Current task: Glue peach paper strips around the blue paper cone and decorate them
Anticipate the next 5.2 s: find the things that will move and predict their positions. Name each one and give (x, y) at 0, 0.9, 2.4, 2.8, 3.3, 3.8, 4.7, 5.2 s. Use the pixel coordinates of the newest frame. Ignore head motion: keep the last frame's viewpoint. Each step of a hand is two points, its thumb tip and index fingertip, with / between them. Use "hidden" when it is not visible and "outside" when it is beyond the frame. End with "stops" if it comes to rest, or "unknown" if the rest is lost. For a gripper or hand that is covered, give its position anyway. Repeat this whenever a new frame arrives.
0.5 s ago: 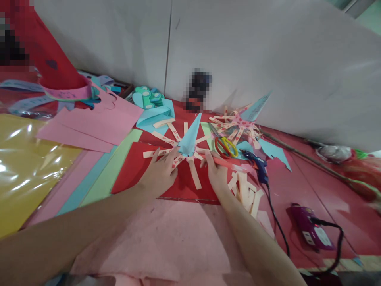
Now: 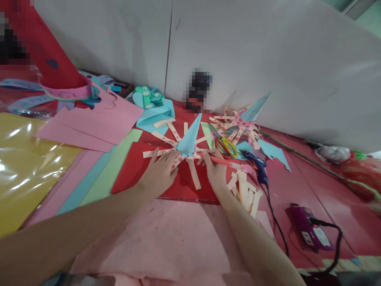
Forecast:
red marker pen: (223, 162) (207, 169) (213, 162) stops
left hand: (173, 166)/(182, 155) (177, 168)/(186, 160) stops
right hand: (205, 151)/(204, 156) (199, 155)/(197, 153) (195, 155)/(202, 161) (195, 155)/(202, 163) (194, 157)/(201, 165) (198, 156)/(204, 163) (195, 155)/(201, 165) (193, 157)/(201, 168)

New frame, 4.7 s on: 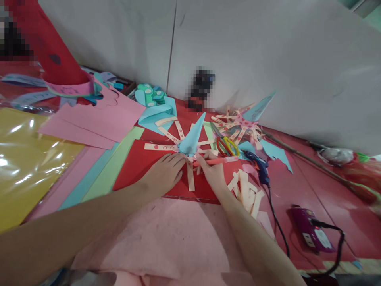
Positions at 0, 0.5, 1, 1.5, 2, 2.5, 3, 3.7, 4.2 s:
left hand: (180, 169)/(186, 162) (180, 169)/(187, 162) (179, 169)/(187, 162) (180, 169)/(187, 161) (179, 169)/(188, 161) (179, 169)/(187, 161) (186, 172)/(186, 158) (190, 180)/(188, 158) (190, 180)/(189, 158)
right hand: (197, 154)/(202, 164) (195, 156)/(202, 167) (194, 157)/(201, 168) (194, 157)/(202, 167) (193, 162)/(203, 170) (194, 160)/(202, 169) (203, 153)/(204, 165) (194, 156)/(196, 168) (199, 154)/(200, 167)

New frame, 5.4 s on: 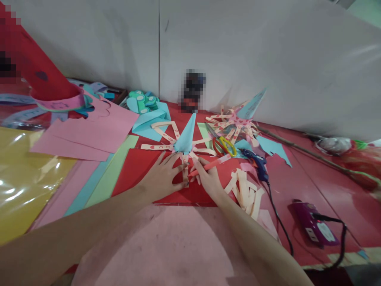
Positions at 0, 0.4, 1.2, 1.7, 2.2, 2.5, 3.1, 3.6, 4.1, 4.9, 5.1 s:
red marker pen: (210, 165) (211, 167) (211, 172) stops
right hand: (194, 158)/(195, 170) (192, 159)/(196, 172) (189, 166)/(197, 177) (188, 168)/(195, 179) (191, 166)/(199, 177) (190, 165)/(199, 177) (188, 166)/(195, 177) (188, 168)/(196, 178) (190, 165)/(198, 177) (193, 169)/(202, 178) (192, 168)/(201, 179)

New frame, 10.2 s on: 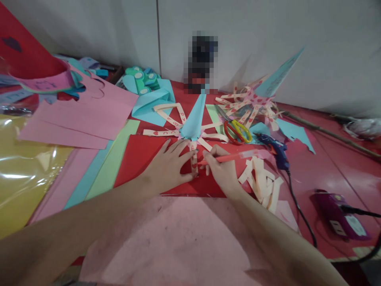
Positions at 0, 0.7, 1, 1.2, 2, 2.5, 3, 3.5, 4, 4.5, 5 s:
red marker pen: (227, 157) (230, 166) (235, 162) (237, 163) (226, 168) (222, 167) (222, 166) (222, 169) (222, 170) (223, 166) (213, 172)
left hand: (194, 173)/(195, 151) (193, 173)/(194, 152) (191, 170)/(194, 152) (188, 166)/(195, 150) (194, 187)/(197, 172) (194, 183)/(200, 170) (191, 179)/(197, 168) (188, 178)/(195, 167) (190, 185)/(197, 173) (191, 180)/(197, 170) (180, 179)/(198, 170)
right hand: (203, 151)/(211, 163) (203, 152)/(210, 166) (214, 145)/(217, 160) (218, 143)/(218, 157) (219, 150)/(213, 147) (215, 152)/(212, 149) (215, 153)/(215, 148) (213, 156)/(213, 153) (213, 155)/(214, 153) (214, 152)/(213, 151) (204, 159)/(203, 155)

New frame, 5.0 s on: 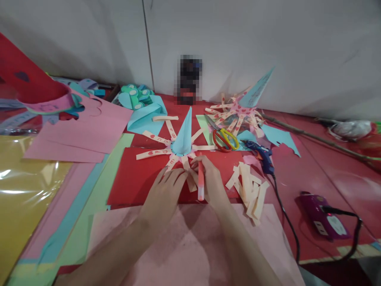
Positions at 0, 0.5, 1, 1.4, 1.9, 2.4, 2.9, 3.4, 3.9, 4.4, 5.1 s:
red marker pen: (201, 180) (205, 177) (205, 173) (207, 176) (216, 173) (215, 171) (201, 175) (201, 176) (219, 168) (210, 167) (209, 170)
left hand: (171, 189)/(188, 179) (178, 189)/(190, 186) (178, 184)/(187, 188) (178, 188)/(186, 184) (182, 194)/(187, 195) (185, 196)/(183, 208) (182, 201)/(184, 205) (181, 203)/(183, 203) (184, 196)/(183, 206) (186, 193)/(194, 188) (179, 186)/(182, 173)
right hand: (192, 169)/(192, 165) (194, 165)/(195, 164) (194, 166)/(196, 160) (200, 163)/(197, 161) (203, 157)/(197, 154) (195, 160)/(198, 167) (186, 168)/(192, 176) (185, 170)/(191, 178) (207, 156)/(207, 162) (204, 163)/(202, 156) (200, 162)/(203, 161)

